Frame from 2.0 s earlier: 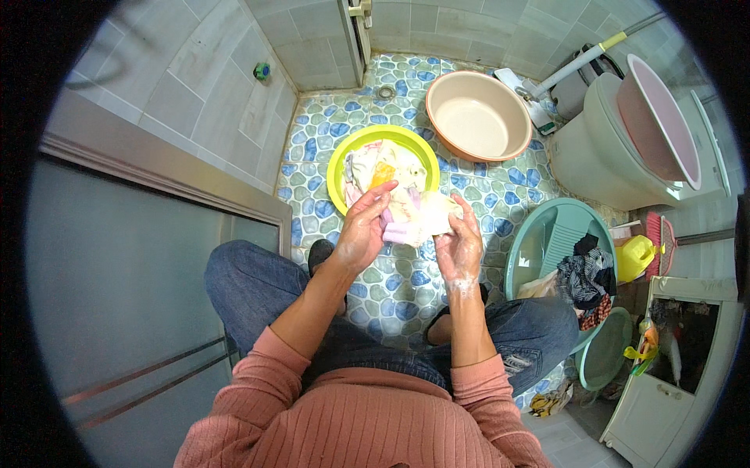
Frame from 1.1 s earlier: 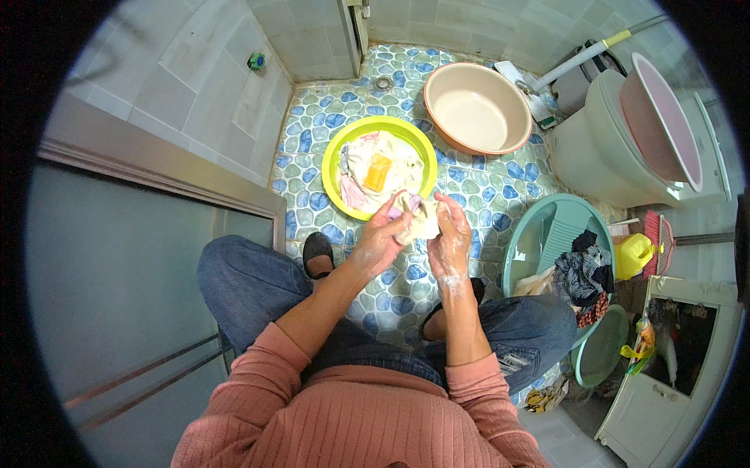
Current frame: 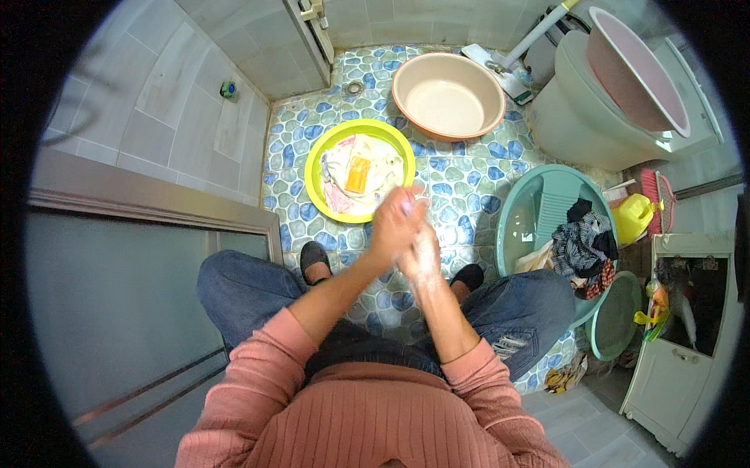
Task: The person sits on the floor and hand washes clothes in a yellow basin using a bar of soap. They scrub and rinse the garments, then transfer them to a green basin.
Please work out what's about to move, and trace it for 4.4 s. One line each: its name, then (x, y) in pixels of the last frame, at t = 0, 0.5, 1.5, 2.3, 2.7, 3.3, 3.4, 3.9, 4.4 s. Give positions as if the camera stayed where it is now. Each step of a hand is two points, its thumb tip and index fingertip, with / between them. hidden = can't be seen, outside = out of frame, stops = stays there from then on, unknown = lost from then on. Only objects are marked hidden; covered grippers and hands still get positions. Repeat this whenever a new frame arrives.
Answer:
small cream garment with lilac trim: (407, 211) (405, 214) (430, 224) (420, 212) (418, 217) (428, 234) (421, 229) (402, 220) (427, 226)
left hand: (421, 216)/(421, 204) (410, 193)/(408, 170) (447, 221)/(441, 188) (435, 201)/(431, 174) (421, 183)/(412, 155) (440, 229)/(433, 196) (440, 229)/(433, 197) (410, 181)/(404, 158) (429, 216)/(423, 184)
right hand: (416, 207)/(400, 198) (418, 204)/(395, 195) (444, 209)/(423, 188) (425, 202)/(407, 192) (426, 204)/(407, 193) (442, 198)/(424, 181) (433, 210)/(417, 192) (413, 205)/(396, 192) (439, 197)/(414, 186)

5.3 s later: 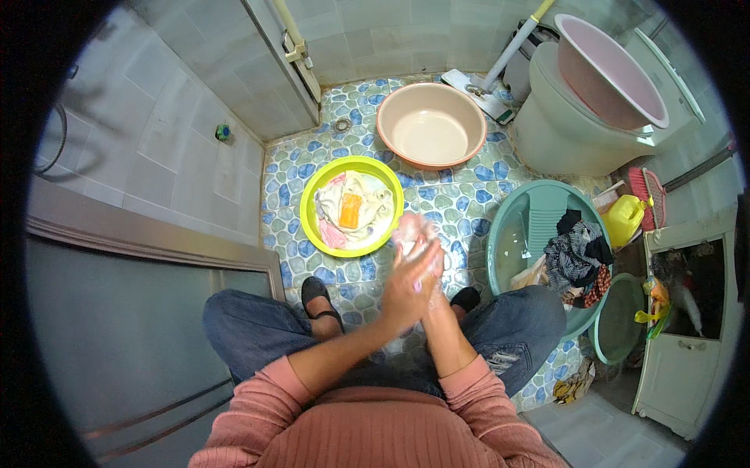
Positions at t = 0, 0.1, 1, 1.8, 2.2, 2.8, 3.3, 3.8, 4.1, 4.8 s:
small cream garment with lilac trim: (414, 255) (401, 248) (393, 249) (393, 239) (405, 256) (277, 186) (280, 193) (291, 189) (316, 198) (358, 203)
small cream sock: hidden hidden hidden hidden hidden (374, 208) (379, 208) (369, 192) (349, 182) (355, 198)
left hand: (437, 272)/(434, 242) (415, 234)/(407, 210) (388, 215)/(384, 194) (393, 228)/(390, 210) (405, 231)/(407, 219) (266, 157)/(280, 146) (262, 165)/(280, 159) (275, 163)/(291, 155) (308, 167)/(317, 158) (356, 198)/(367, 194)
right hand: (430, 237)/(415, 222) (411, 239)/(392, 228) (399, 238)/(381, 229) (423, 228)/(391, 218) (409, 232)/(397, 229) (411, 228)/(410, 225) (377, 226)/(377, 210) (369, 198)/(369, 195) (361, 169)/(358, 163) (365, 206)/(373, 184)

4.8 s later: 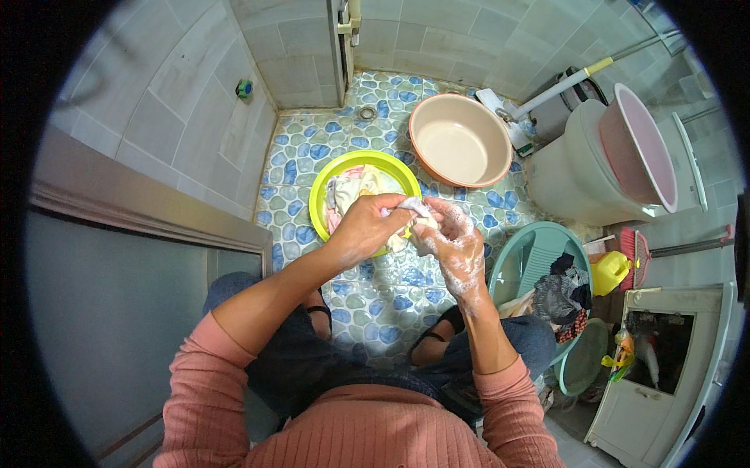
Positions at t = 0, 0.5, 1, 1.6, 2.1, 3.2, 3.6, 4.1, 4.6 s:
small cream garment with lilac trim: (410, 219) (391, 206) (405, 209) (425, 251) (439, 235) (435, 250) (425, 243) (412, 238) (434, 235)
small cream sock: (420, 219) (401, 203) (420, 204) (430, 251) (445, 235) (432, 241) (428, 243) (419, 239) (440, 235)
left hand: (412, 214)/(419, 211) (392, 180)/(399, 187) (405, 197)/(411, 186) (439, 261)/(436, 248) (453, 263)/(459, 248) (448, 237)/(457, 227) (430, 207)/(430, 197) (421, 219)/(428, 215) (445, 242)/(443, 213)
right hand: (420, 226)/(428, 203) (442, 212)/(437, 205) (441, 212)/(445, 195) (447, 213)/(423, 223) (460, 216)/(442, 215) (458, 225)/(437, 221) (462, 211)/(440, 217) (421, 207)/(425, 200) (449, 227)/(429, 212)

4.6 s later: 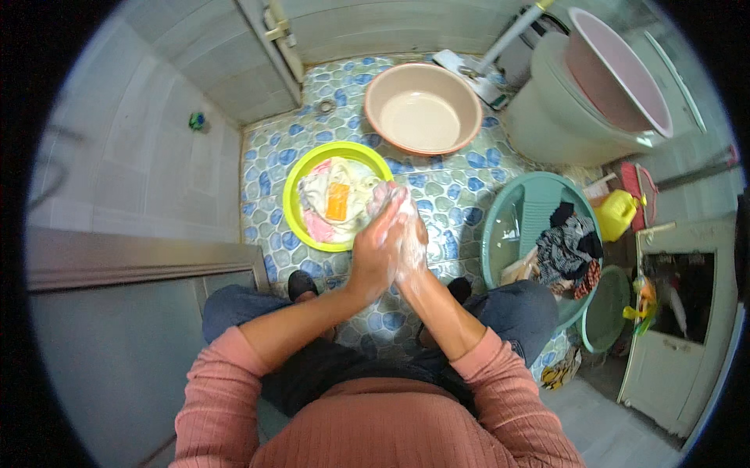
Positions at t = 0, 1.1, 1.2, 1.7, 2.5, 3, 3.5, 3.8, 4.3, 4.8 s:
small cream garment with lilac trim: (393, 216) (352, 244) (334, 235) (341, 247) (362, 256) (369, 244) (334, 233) (350, 241) (339, 233) (372, 258)
left hand: (401, 222)/(394, 192) (412, 223)/(410, 196) (395, 203)/(391, 177) (412, 222)/(408, 188) (436, 247)/(430, 206) (425, 231)/(429, 194) (412, 219)/(408, 181) (416, 231)/(414, 191) (410, 227)/(410, 193) (425, 250)/(429, 218)
right hand: (408, 204)/(387, 193) (411, 214)/(393, 191) (399, 218)/(387, 199) (414, 201)/(389, 189) (431, 205)/(401, 185) (423, 218)/(400, 196) (409, 217)/(393, 199) (406, 222)/(388, 204) (407, 213)/(384, 197) (431, 199)/(403, 182)

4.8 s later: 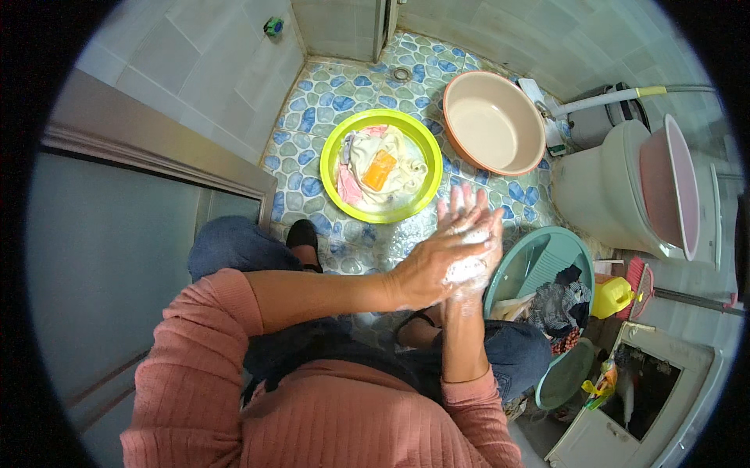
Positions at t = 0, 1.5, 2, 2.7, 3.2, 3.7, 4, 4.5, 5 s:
small cream garment with lilac trim: (468, 263) (409, 151) (413, 173) (403, 163) (395, 175) (431, 176) stops
small cream sock: hidden (413, 160) (415, 181) (406, 171) (388, 178) hidden hidden hidden hidden
left hand: (474, 264)/(494, 236) (337, 75)/(339, 94) (359, 82)/(363, 102) (344, 76)/(354, 91) (306, 103)/(315, 103) (366, 123)/(376, 115) (399, 140)/(405, 130) (417, 145)/(420, 128) (376, 205)/(369, 205)
right hand: (499, 219)/(476, 189) (399, 168)/(407, 154) (408, 172)/(410, 176) (386, 185)/(393, 174) (380, 173)/(384, 166) (436, 163)/(457, 163) (522, 223)/(536, 232) (505, 247)/(522, 244) (498, 228)/(511, 233)

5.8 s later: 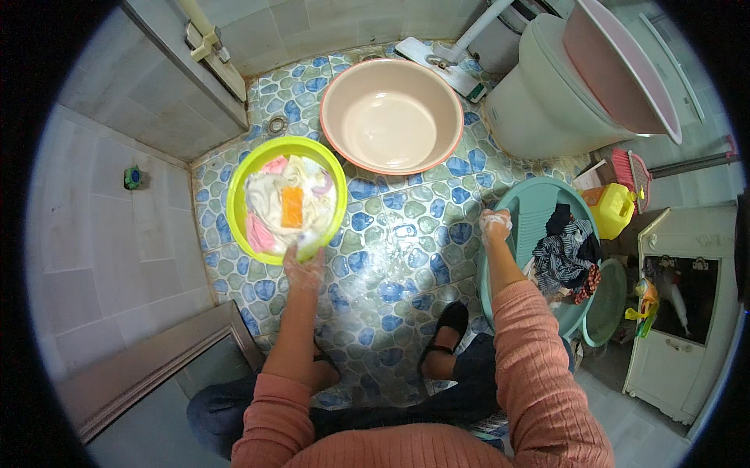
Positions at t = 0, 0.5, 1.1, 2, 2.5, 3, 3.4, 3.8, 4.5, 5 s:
yellow plastic basin: (287, 200) (271, 194) stops
large green washboard basin: (539, 257) (579, 280) (523, 255) (525, 243) (531, 264) (527, 240) (524, 233) (513, 234) (432, 266) (425, 270)
left hand: (292, 245)/(301, 239) (383, 255)/(381, 250) (412, 282)/(410, 269) (413, 243)/(408, 223) (362, 334)/(376, 280) (231, 334)/(246, 284) (230, 320)/(252, 283) (233, 341)/(255, 295) (307, 350)/(334, 293) (335, 239)/(332, 213)
right hand: (486, 210)/(493, 218) (499, 227)/(499, 228) (540, 327)/(549, 327) (507, 320)/(497, 326) (557, 235)/(553, 230) (445, 234)/(464, 228) (458, 205)/(470, 208) (438, 238)/(449, 228) (405, 360)/(394, 336) (446, 361)/(449, 357)

